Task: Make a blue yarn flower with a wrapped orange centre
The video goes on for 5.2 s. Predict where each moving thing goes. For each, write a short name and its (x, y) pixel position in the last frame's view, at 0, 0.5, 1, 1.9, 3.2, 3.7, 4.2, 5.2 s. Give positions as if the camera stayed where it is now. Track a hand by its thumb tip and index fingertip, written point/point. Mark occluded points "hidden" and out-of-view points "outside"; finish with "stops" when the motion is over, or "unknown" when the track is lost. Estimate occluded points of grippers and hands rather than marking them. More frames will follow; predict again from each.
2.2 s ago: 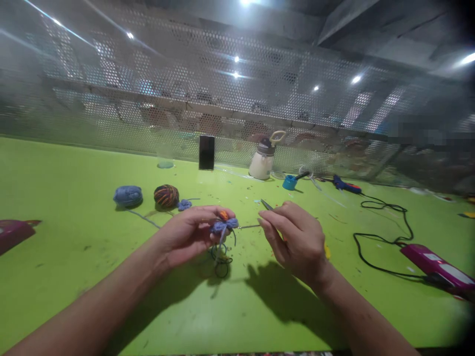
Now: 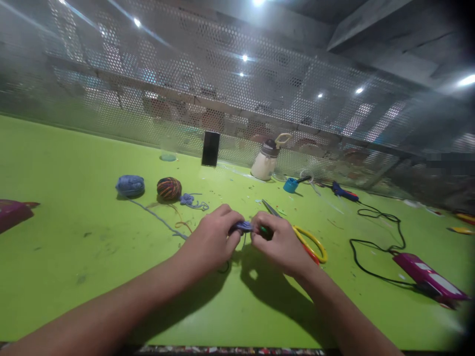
blue yarn flower with orange centre: (243, 226) (236, 222) (236, 218) (237, 220) (238, 221) (238, 228) (248, 220) (234, 241)
green-handled crochet hook: (263, 230) (268, 230) (259, 235) (257, 233) hidden hidden (238, 220) hidden
left hand: (238, 230)/(246, 231) (240, 225)/(240, 224) (241, 223)/(239, 223) (229, 221)/(237, 222) (243, 225)/(241, 225) (244, 228)/(241, 232) (235, 223)/(227, 233) (239, 238)/(240, 238)
right hand: (254, 237)/(259, 241) (244, 229)/(251, 235) (246, 228)/(248, 236) (250, 229)/(250, 235) (243, 226)/(253, 243) (239, 227)/(239, 240) (251, 214)/(249, 225) (239, 232)/(238, 243)

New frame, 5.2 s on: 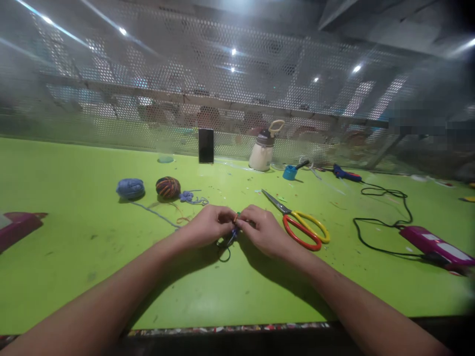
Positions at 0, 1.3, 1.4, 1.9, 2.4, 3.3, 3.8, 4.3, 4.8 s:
blue yarn flower with orange centre: (235, 230) (238, 232) (237, 231) (232, 227) (234, 227) (239, 227) (244, 226) (239, 216) (243, 214)
green-handled crochet hook: hidden (239, 214) (243, 217) (255, 221) hidden hidden (247, 221) (246, 218) (252, 221)
left hand: (239, 227)/(241, 227) (236, 225)/(238, 226) (238, 221)/(237, 224) (234, 226)/(234, 223) (233, 224)/(241, 229) (238, 217)/(239, 224) (240, 221)/(241, 227) (238, 217)/(236, 220) (235, 216)/(232, 221)
right hand: (239, 221)/(238, 231) (242, 213)/(242, 219) (244, 211)/(245, 216) (237, 224)/(235, 230) (239, 225)/(231, 222) (240, 225)/(237, 223) (253, 217)/(250, 218) (250, 214)/(256, 217) (251, 211)/(257, 213)

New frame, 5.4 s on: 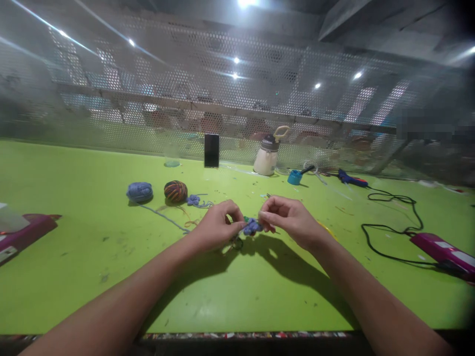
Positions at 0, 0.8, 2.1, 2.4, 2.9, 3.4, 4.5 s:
blue yarn flower with orange centre: (252, 227) (247, 242) (242, 224) (236, 227) (234, 228) (236, 232) (241, 224)
left hand: (246, 223)/(244, 228) (254, 235)/(253, 231) (242, 212)/(239, 214) (241, 211)/(238, 215) (241, 209)/(237, 215) (243, 214)/(240, 222) (243, 230)/(245, 211)
right hand: (258, 216)/(263, 218) (249, 211)/(255, 211) (245, 222)/(241, 216) (240, 225)/(239, 218) (242, 230)/(240, 224) (240, 232)/(240, 230) (251, 225)/(247, 216)

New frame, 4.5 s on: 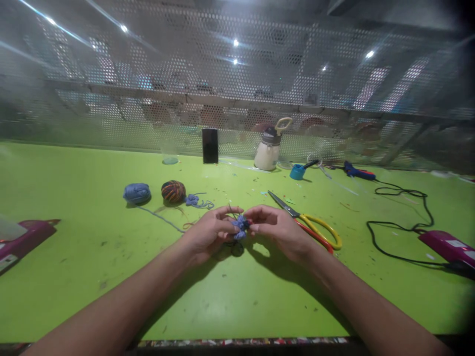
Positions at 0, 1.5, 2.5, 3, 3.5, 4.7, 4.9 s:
blue yarn flower with orange centre: (240, 227) (247, 227) (240, 219) (240, 221) (243, 225) (252, 221) (256, 223)
left hand: (241, 233)/(244, 213) (250, 226)/(245, 209) (247, 221)/(244, 201) (244, 223)/(244, 203) (247, 225)/(246, 211) (239, 230)/(252, 209) (241, 236)/(264, 217)
right hand: (250, 229)/(246, 219) (249, 221)/(251, 226) (251, 227)/(250, 228) (249, 226)/(247, 226) (249, 229)/(253, 233) stops

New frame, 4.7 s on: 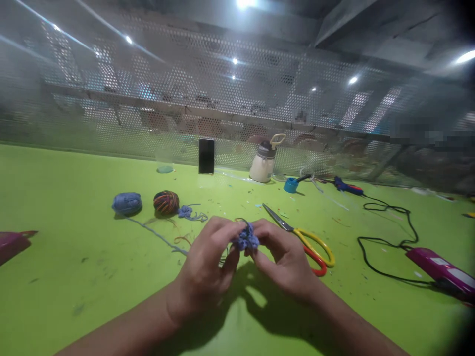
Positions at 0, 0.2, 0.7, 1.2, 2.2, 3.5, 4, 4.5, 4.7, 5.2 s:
blue yarn flower with orange centre: (246, 238) (251, 241) (239, 232) (241, 230) (240, 230) (237, 226) (252, 236) (242, 232) stops
green-handled crochet hook: hidden hidden hidden hidden hidden (248, 239) (246, 249) (251, 246) (253, 245) (258, 242)
left hand: (233, 247)/(248, 227) (236, 254)/(260, 237) (239, 238)/(232, 224) (242, 232)/(238, 229) (241, 232)/(241, 225) (234, 230)/(238, 226) (237, 243)/(251, 239) (242, 233)/(236, 217) stops
right hand: (250, 251)/(247, 249) (251, 250)/(248, 251) (253, 248)/(255, 252) (252, 239)/(256, 241) (251, 232)/(252, 234) (261, 230)/(260, 229) (270, 222)/(265, 223) (244, 248)/(244, 244) (251, 244)/(246, 244) (252, 248)/(251, 253)

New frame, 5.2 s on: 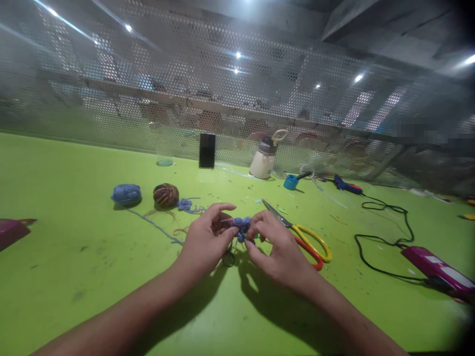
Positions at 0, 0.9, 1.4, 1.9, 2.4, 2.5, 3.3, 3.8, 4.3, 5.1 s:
green-handled crochet hook: (258, 235) (248, 237) (248, 233) (254, 237) (262, 241) (262, 242) hidden hidden (254, 239) hidden
left hand: (239, 228)/(237, 210) (234, 228)/(235, 209) (233, 229)/(238, 212) (229, 231)/(243, 229) (231, 229)/(243, 233) (232, 231)/(245, 235) (234, 235)/(249, 238) (232, 232)/(244, 227) (234, 234)/(247, 222) (239, 230)/(246, 237)
right hand: (252, 241)/(250, 246) (255, 250)/(258, 254) (255, 245)/(257, 245) (262, 241)/(251, 246) (265, 251)/(264, 271) (266, 251)/(266, 272) (251, 248)/(251, 259) (258, 240)/(259, 257) (259, 233)/(262, 244) (252, 226)/(250, 238)

